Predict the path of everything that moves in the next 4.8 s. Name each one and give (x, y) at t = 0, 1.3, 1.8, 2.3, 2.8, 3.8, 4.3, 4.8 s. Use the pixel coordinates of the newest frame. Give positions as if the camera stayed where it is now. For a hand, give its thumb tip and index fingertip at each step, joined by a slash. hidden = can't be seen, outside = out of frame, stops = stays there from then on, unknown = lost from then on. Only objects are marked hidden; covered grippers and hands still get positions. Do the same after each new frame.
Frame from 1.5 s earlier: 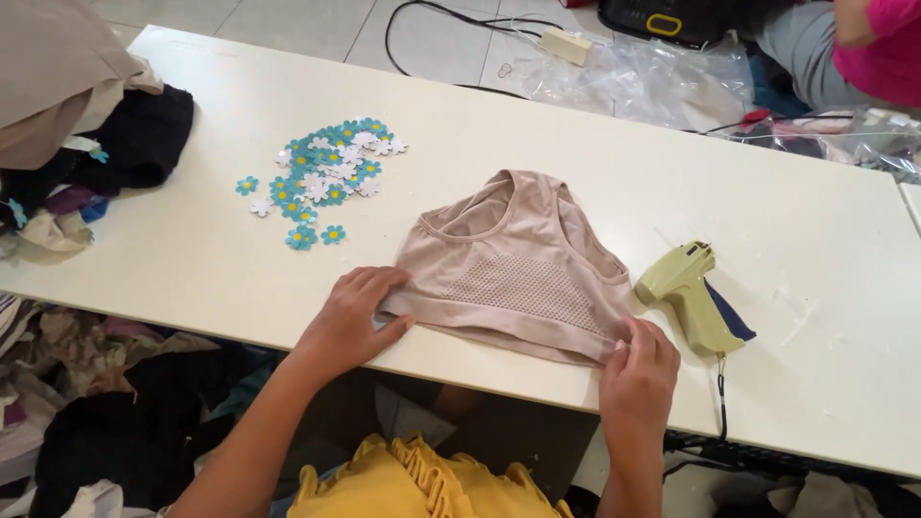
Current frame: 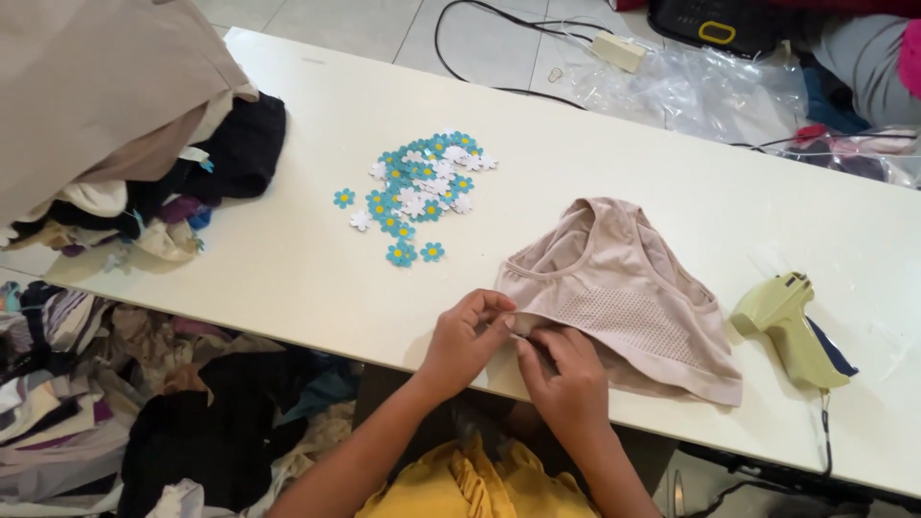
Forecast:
beige sports bra: (622, 302) (636, 309) (630, 312) (614, 308) (593, 304) (608, 317) stops
olive green tagging gun: (789, 328) (789, 328) (795, 319) (646, 421) (645, 345) (576, 427) stops
left hand: (511, 318)/(512, 312) (529, 333)/(532, 325) (533, 340)/(534, 330) (526, 340)/(526, 331) (510, 326)/(518, 324) (504, 344)/(509, 344) (509, 348)/(513, 345) (512, 354)/(517, 344)
right hand: (523, 345)/(532, 334) (794, 377)/(827, 358) (787, 340)/(837, 330) (658, 460)/(609, 385) (632, 372)/(609, 322) (579, 441)/(530, 422) (580, 441)/(532, 413) (575, 448)/(529, 412)

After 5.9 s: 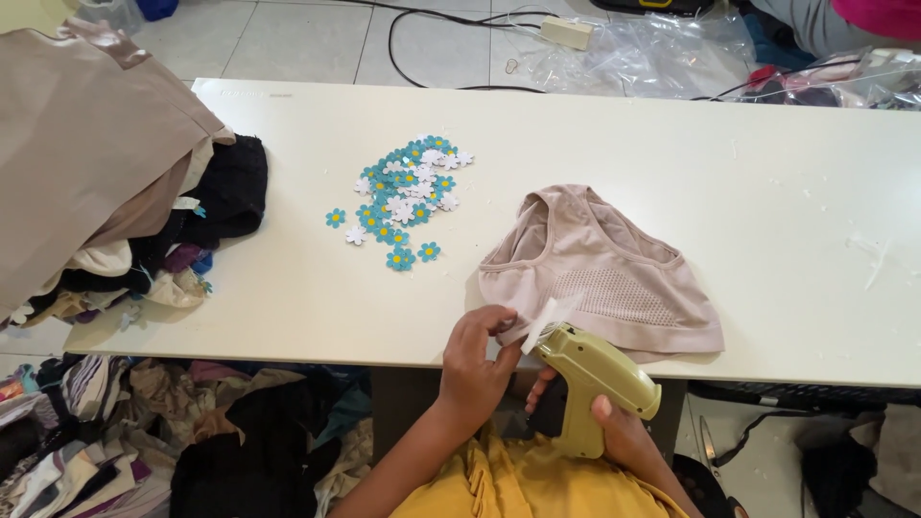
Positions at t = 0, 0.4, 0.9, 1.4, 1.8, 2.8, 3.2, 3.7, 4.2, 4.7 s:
beige sports bra: (596, 276) (597, 277) (590, 280) (581, 282) (569, 291) (572, 282) (577, 282) stops
olive green tagging gun: (590, 381) (585, 378) (582, 369) (578, 367) (590, 397) (561, 369) (565, 370) (588, 367) (601, 361) (595, 356)
blue paper flower tag: (400, 259) (400, 259) (400, 259) (400, 259) (400, 259) (392, 264) (392, 262) (424, 267) (526, 290) (508, 299)
left hand: (516, 332)/(510, 316) (519, 336)/(520, 331) (509, 337)/(510, 312) (504, 339)/(505, 322) (500, 356)/(519, 341) (389, 278)/(384, 259) (391, 274)/(386, 253) (436, 277)/(431, 253) (509, 284)/(525, 277) (509, 297)/(508, 288)
right hand: (599, 398)/(543, 378) (592, 396)/(537, 374) (571, 392)/(568, 339) (546, 394)/(536, 353) (546, 393)/(560, 358) (535, 361)/(555, 324) (544, 361)/(566, 320) (559, 353)/(587, 310) (555, 363)/(569, 348) (551, 364)/(549, 329)

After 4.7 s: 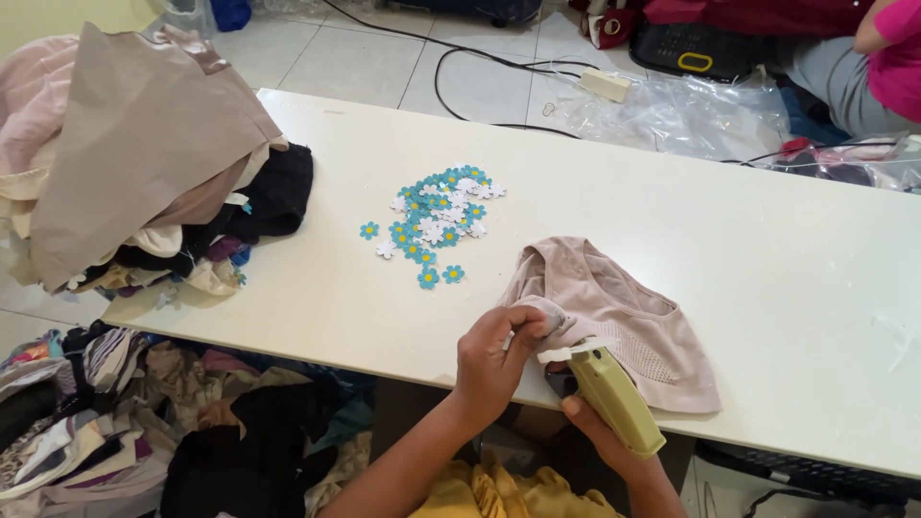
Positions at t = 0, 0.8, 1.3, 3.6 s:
left hand: (538, 326)/(537, 318) (540, 347)/(545, 333) (538, 348)/(549, 335) (252, 436)/(226, 431)
right hand: (568, 399)/(569, 365) (558, 411)/(553, 380) (559, 410)/(558, 395) (567, 342)/(558, 315)

